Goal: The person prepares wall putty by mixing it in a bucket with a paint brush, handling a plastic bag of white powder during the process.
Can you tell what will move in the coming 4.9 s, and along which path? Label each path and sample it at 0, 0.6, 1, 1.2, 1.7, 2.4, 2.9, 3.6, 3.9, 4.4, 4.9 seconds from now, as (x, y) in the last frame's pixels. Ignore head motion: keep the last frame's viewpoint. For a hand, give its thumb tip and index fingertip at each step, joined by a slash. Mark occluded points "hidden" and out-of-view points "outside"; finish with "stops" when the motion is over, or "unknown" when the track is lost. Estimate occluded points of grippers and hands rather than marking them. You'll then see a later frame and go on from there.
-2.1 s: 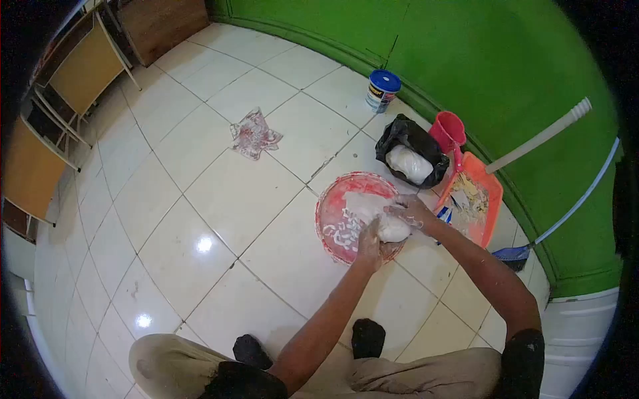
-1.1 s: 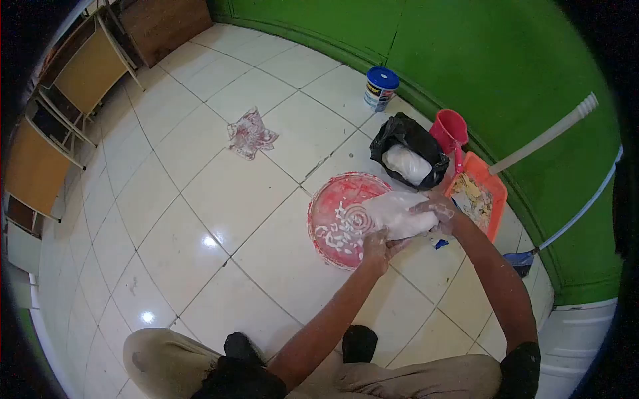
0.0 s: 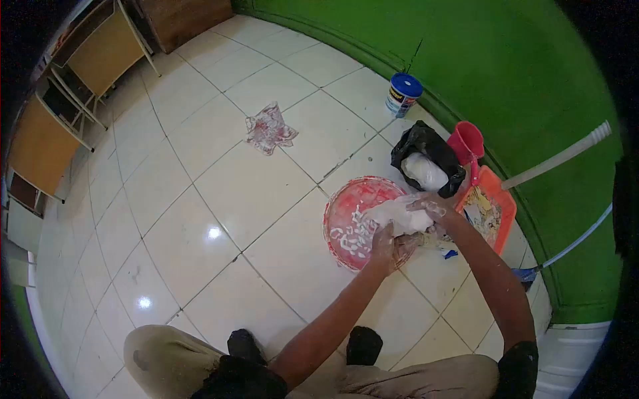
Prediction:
clear plastic bag of white powder: (401, 215) (384, 233) (394, 233) (385, 226) (370, 215) (406, 245) (409, 218) (403, 205) (398, 205) (406, 215) (394, 203)
left hand: (391, 219)/(406, 221) (379, 236)/(393, 235) (390, 243)/(403, 241) (372, 229)/(384, 227) (358, 218)/(369, 219) (396, 252)/(401, 252) (396, 227)/(398, 225) (386, 219)/(386, 220) (381, 213)/(383, 214) (389, 220)/(396, 221) (387, 218)/(393, 220)
right hand: (410, 206)/(404, 203) (386, 229)/(387, 219) (398, 231)/(402, 218) (389, 222)/(394, 208) (379, 211)/(382, 204) (408, 243)/(409, 230) (416, 212)/(420, 204) (417, 201)/(420, 196) (409, 202)/(408, 195) (410, 218)/(414, 211) (401, 196)/(404, 198)

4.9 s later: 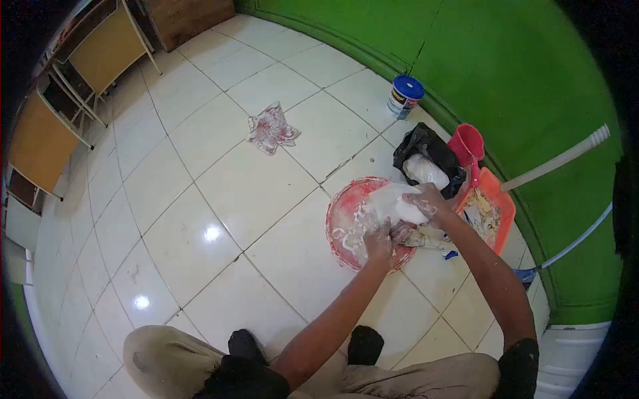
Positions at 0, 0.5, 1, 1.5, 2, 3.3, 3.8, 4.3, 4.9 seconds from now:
clear plastic bag of white powder: (396, 203) (383, 208) (388, 223) (394, 219) (411, 220) (422, 206) (410, 198) (388, 196) (373, 213)
left hand: (390, 218)/(395, 221) (380, 222)/(388, 223) (378, 230)/(387, 233) (376, 231)/(383, 235) (395, 224)/(394, 220) (415, 223)/(411, 221) (398, 212)/(405, 214) (376, 207)/(382, 209) (361, 222)/(370, 224)
right hand: (403, 196)/(406, 199) (388, 201)/(388, 197) (391, 220)/(391, 214) (403, 219)/(404, 212) (423, 217)/(425, 211) (436, 198)/(437, 192) (424, 190)/(423, 181) (401, 185)/(403, 181) (383, 205)/(385, 196)

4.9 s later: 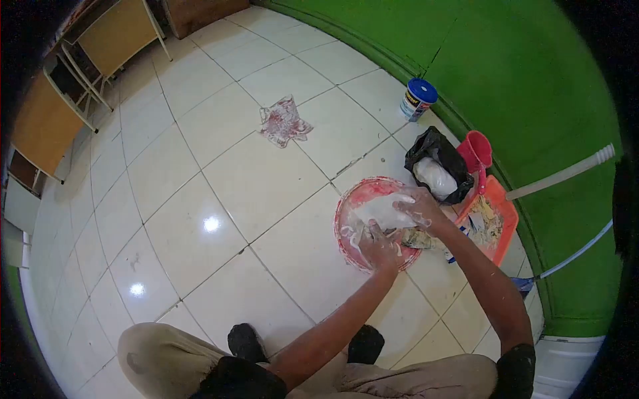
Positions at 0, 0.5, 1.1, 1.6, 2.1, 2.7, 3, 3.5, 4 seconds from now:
clear plastic bag of white powder: (384, 212) (403, 239) (426, 231) (431, 220) (418, 194) (386, 199) (382, 212) (414, 233) (433, 230)
left hand: (372, 220)/(380, 223) (392, 248)/(397, 248) (412, 241)/(418, 243) (415, 229)/(421, 232) (403, 207)/(409, 209) (369, 210)/(375, 212) (368, 225)/(373, 225) (402, 251)/(408, 254) (413, 248)/(418, 252)
right hand: (396, 205)/(397, 197) (411, 230)/(410, 223) (436, 222)/(438, 213) (444, 209)/(446, 205) (432, 187)/(436, 179) (396, 193)/(400, 183) (394, 204)/(396, 195) (426, 221)/(430, 212) (448, 221)/(451, 210)

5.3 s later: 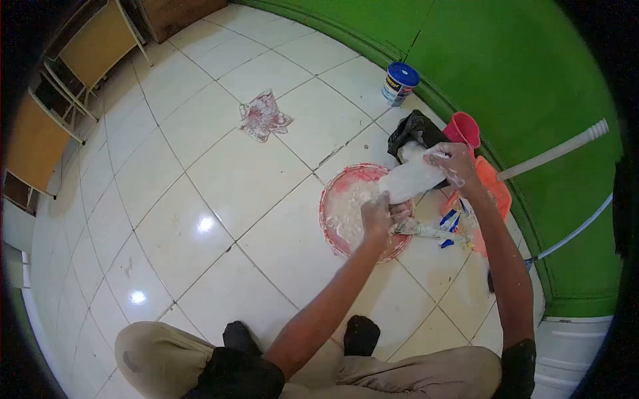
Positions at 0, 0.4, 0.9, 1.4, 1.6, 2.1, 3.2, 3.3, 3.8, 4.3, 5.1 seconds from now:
clear plastic bag of white powder: (411, 180) (405, 172) (418, 168) (412, 181) (413, 175) (405, 176) (402, 177) (402, 175) (401, 178) (402, 176) (393, 182)
left hand: (388, 190)/(396, 196) (381, 165)/(379, 175) (397, 171)/(381, 181) (401, 149)/(389, 160) (384, 154)/(372, 161) (388, 148)/(378, 149) (386, 181)/(381, 161) (384, 179)/(379, 158) (384, 183)/(377, 155) (389, 184)/(382, 157) (378, 180)/(371, 172)
right hand: (427, 157)/(429, 159) (427, 163)/(430, 158) (434, 171)/(432, 162) (427, 199)/(432, 175) (435, 186)/(440, 169) (422, 172)/(429, 159) (423, 174)/(428, 163) (423, 174)/(428, 163) (421, 180)/(429, 172) (424, 178)/(431, 172) (412, 180)/(419, 171)

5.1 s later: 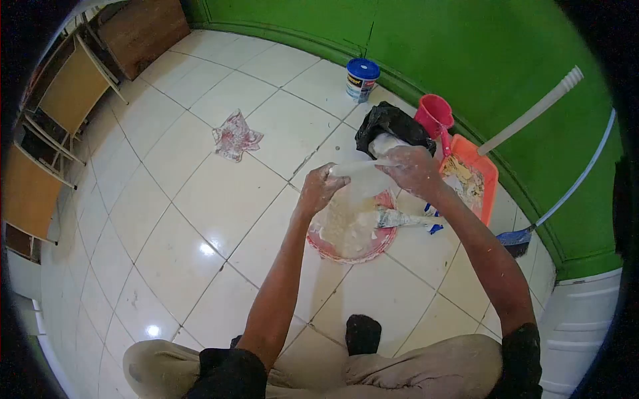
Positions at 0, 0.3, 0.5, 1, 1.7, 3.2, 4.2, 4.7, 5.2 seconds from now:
clear plastic bag of white powder: (361, 179) (362, 178) (362, 178) (364, 180) (369, 180) (471, 159) (462, 175) stops
tied plastic bag of white powder: (386, 146) (386, 146) (386, 146) (386, 146) (386, 146) (386, 146) (401, 147) (399, 138) (398, 122)
left hand: (347, 179)/(340, 173) (346, 180)/(340, 174) (349, 184)/(342, 177) (356, 186)/(352, 171) (357, 186)/(353, 174) (335, 178)/(334, 177) (323, 178)/(326, 179) (312, 176)/(311, 176) (330, 173)/(327, 165)
right hand: (379, 174)/(384, 163) (384, 178)/(389, 169) (383, 175)/(383, 168) (384, 177)/(386, 170) (382, 185)/(387, 171) (493, 169)/(480, 167) (380, 153)/(375, 148) (409, 129)/(410, 127) (417, 93)/(424, 92)

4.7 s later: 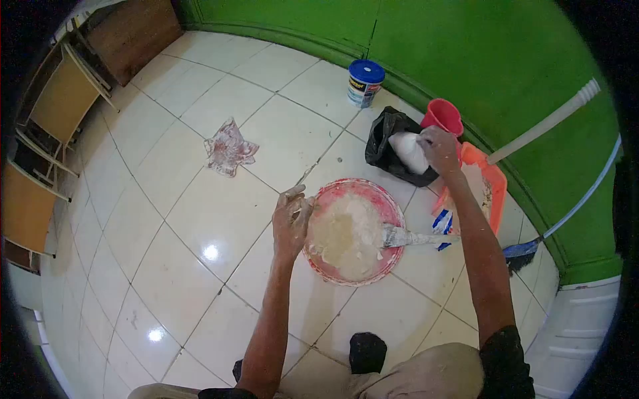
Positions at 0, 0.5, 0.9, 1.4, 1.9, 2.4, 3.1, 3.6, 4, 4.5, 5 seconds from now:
tied plastic bag of white powder: (408, 152) (412, 141) (362, 169) (258, 252) (250, 256) (253, 248) (246, 258) (251, 256) (247, 258) stops
left hand: (313, 201)/(312, 199) (334, 201)/(331, 190) (352, 162)/(334, 122) (246, 230)/(241, 228) (246, 239)/(243, 229) (254, 226)/(253, 222) (270, 226)/(265, 230) (271, 231)/(272, 229) (273, 231)/(274, 225) (272, 220)/(272, 220) (276, 215)/(274, 218)
right hand: (419, 141)/(420, 139) (434, 106)/(440, 104) (383, 112)/(389, 108) (252, 223)/(259, 211) (259, 226)/(266, 222) (266, 217)/(268, 212) (278, 225)/(281, 221) (277, 238)/(285, 234) (281, 242)/(288, 239) (280, 214)/(285, 210) (281, 213)/(286, 211)

